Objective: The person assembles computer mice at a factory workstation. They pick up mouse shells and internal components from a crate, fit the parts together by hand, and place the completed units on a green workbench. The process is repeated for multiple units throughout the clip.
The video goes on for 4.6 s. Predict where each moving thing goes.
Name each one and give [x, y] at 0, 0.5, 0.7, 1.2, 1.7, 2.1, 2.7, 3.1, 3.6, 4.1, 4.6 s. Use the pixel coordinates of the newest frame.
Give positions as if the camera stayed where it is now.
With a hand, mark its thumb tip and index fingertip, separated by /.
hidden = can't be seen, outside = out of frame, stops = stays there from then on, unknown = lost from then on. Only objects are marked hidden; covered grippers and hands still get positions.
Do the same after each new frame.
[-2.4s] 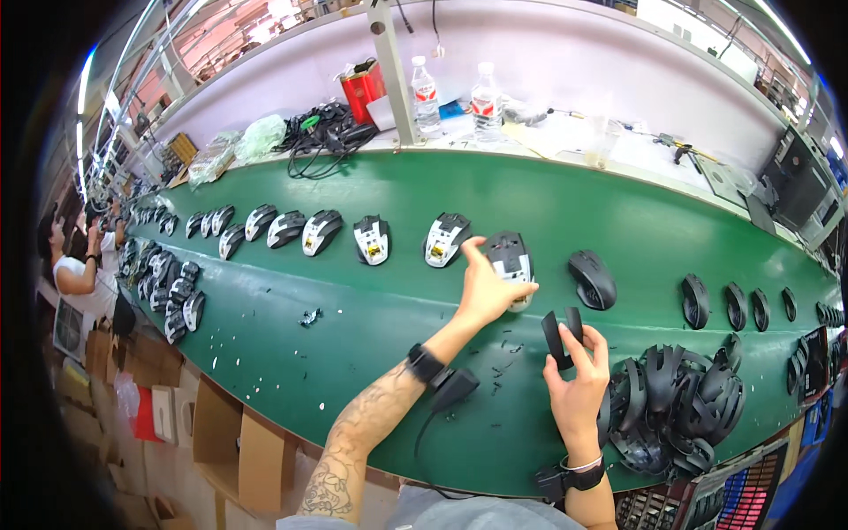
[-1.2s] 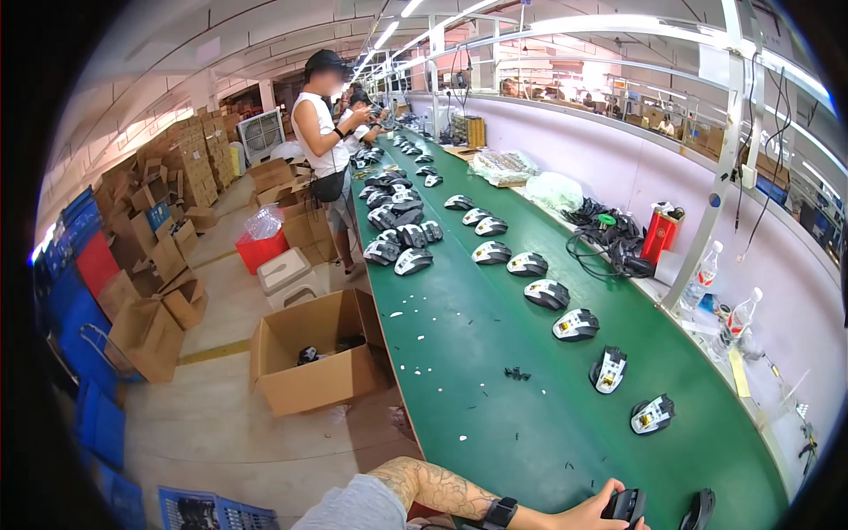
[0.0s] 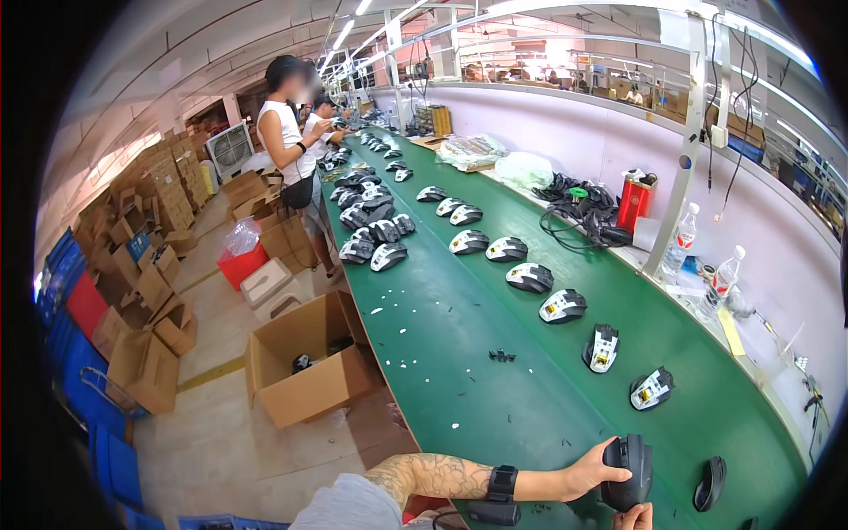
black and white mouse body: [619, 477] [617, 478] [613, 479] [672, 444] [711, 463] stops
black mouse top shell: [631, 470] [627, 471] [622, 474] [681, 441] [713, 461] stops
black mouse top shell: hidden hidden hidden outside outside outside outside outside [655, 496] [665, 498] [655, 500]
left hand: [629, 473]/[636, 447] [634, 459]/[635, 451] [624, 431]/[626, 448] [689, 400]/[676, 418] [680, 494]/[704, 480] outside outside outside [640, 499]/[666, 479] [682, 475]/[676, 484] [679, 426]/[682, 383]
right hand: [640, 503]/[625, 519] [638, 500]/[623, 516] [625, 502]/[615, 517] [619, 499]/[609, 501] [598, 504]/[599, 504] [560, 516]/[574, 513] [574, 520]/[586, 517] outside/[669, 524] [630, 512]/[674, 492] [638, 506]/[686, 493] [631, 512]/[665, 493]

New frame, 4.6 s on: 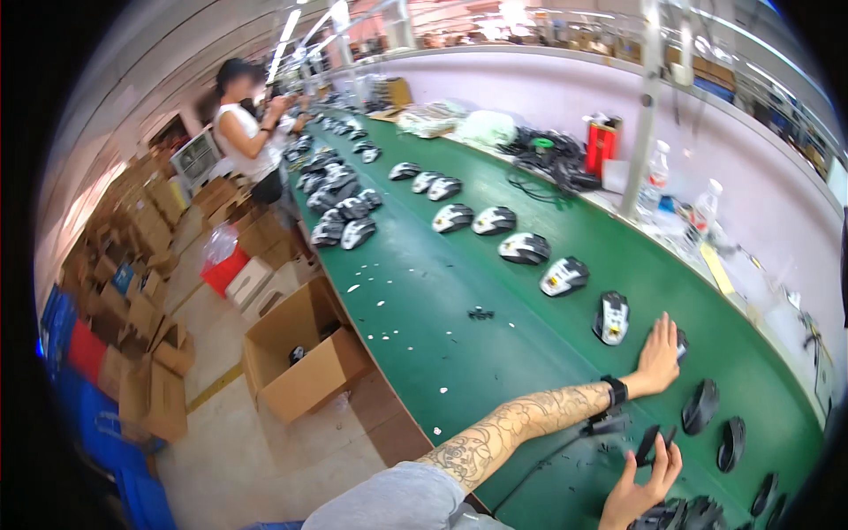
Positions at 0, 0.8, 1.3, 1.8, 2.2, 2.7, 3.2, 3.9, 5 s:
black and white mouse body: [678, 344] [616, 405] [624, 417] [613, 408] [615, 410] [615, 416] [620, 419] [617, 422] [690, 389]
black mouse top shell: [655, 444] [657, 432] [629, 423] [621, 409] [621, 411] [623, 409] [630, 413] [623, 419] [697, 387]
left hand: [672, 365]/[668, 320] [611, 396]/[610, 391] [606, 407]/[615, 400] [608, 426]/[607, 389] [612, 424]/[615, 391] [622, 420]/[609, 381] [626, 421]/[621, 388] [620, 386]/[627, 404] [707, 353]/[694, 370]
right hand: [635, 458]/[665, 436] [615, 454]/[668, 433] [595, 454]/[640, 431] [606, 448]/[635, 429] [624, 449]/[610, 455] [628, 449]/[621, 453] [641, 447]/[634, 440] [635, 444]/[638, 437] [595, 453]/[633, 433]

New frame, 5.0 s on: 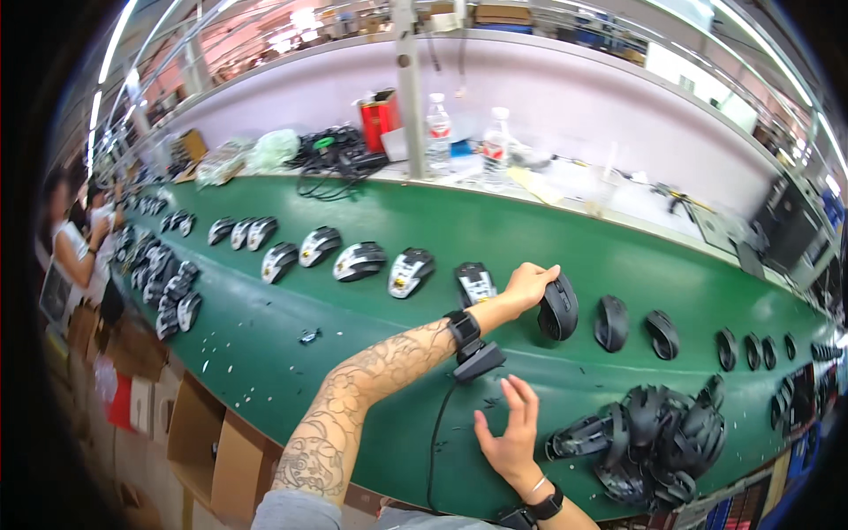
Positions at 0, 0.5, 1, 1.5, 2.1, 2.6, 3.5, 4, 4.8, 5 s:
black and white mouse body: [555, 309] [594, 319] stops
black mouse top shell: [560, 305] [595, 316] stops
black and white mouse body: [474, 284] [474, 284] [474, 284] [474, 284] [474, 284] [474, 284] [474, 284] [474, 284] [519, 300] [479, 335]
black mouse top shell: [616, 432] [616, 432] [616, 432] [590, 435] [590, 415] [600, 397] [537, 384] [512, 400] [521, 385] [534, 381]
left hand: [557, 268]/[552, 288] [596, 375]/[594, 371] [560, 443]/[561, 435] [562, 442]/[564, 435] [589, 421]/[589, 418] [591, 408]/[595, 411] [509, 388]/[505, 389] [512, 379]/[511, 396] [529, 321]/[505, 278] [487, 340]/[483, 323]
right hand: [482, 414]/[505, 381] [475, 431]/[479, 414] [467, 443]/[468, 428] [486, 441]/[479, 432] [504, 429]/[501, 426] [510, 430]/[503, 429] [517, 401]/[539, 367] [494, 413]/[525, 385] [501, 404]/[522, 383] [503, 404]/[537, 370]

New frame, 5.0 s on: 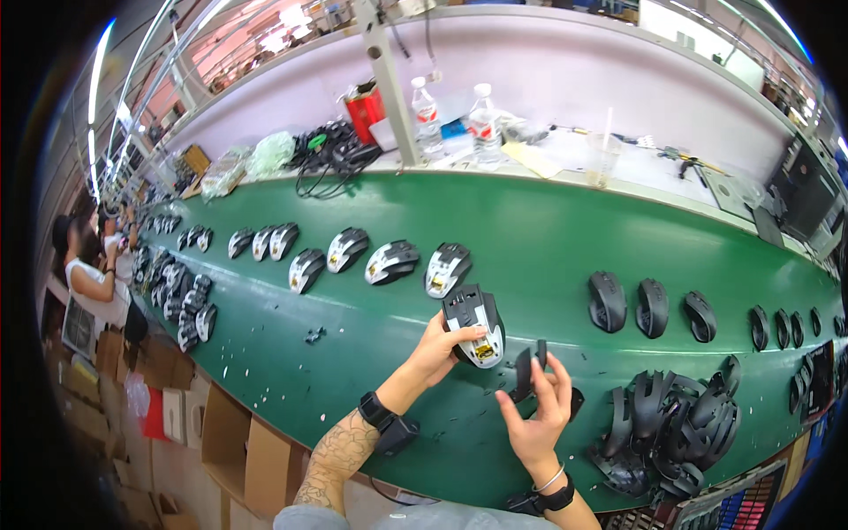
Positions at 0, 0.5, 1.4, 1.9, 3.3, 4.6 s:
black and white mouse body: [474, 326] [473, 366] [456, 369] [454, 373] [567, 297] [567, 297]
black mouse top shell: [530, 371] [483, 368] [470, 366] [462, 368] [569, 295] [569, 295]
black mouse top shell: [574, 403] [574, 403] [574, 403] [574, 403] [518, 393] [465, 378]
left hand: [482, 330]/[480, 312] [457, 355]/[475, 342] [467, 382]/[458, 349] [427, 335]/[450, 341] [536, 323]/[547, 298] [449, 365]/[460, 377]
right hand: [500, 395]/[532, 361] [473, 406]/[505, 365] [502, 389]/[500, 398] [496, 392]/[505, 385] [518, 405]/[523, 397] [471, 408]/[492, 368]

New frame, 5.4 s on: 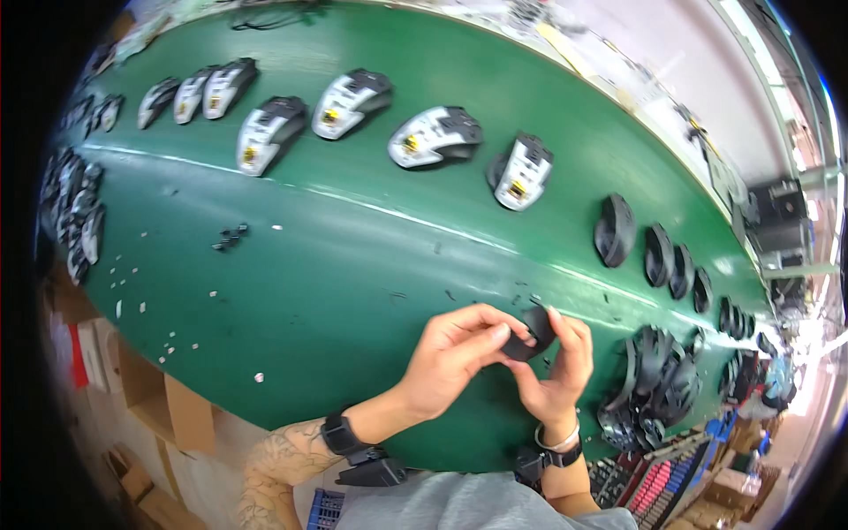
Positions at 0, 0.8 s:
black mouse top shell: [529, 334] [547, 323]
left hand: [500, 326]/[522, 330] [506, 293]/[513, 290]
right hand: [509, 353]/[548, 309] [527, 340]/[553, 317]

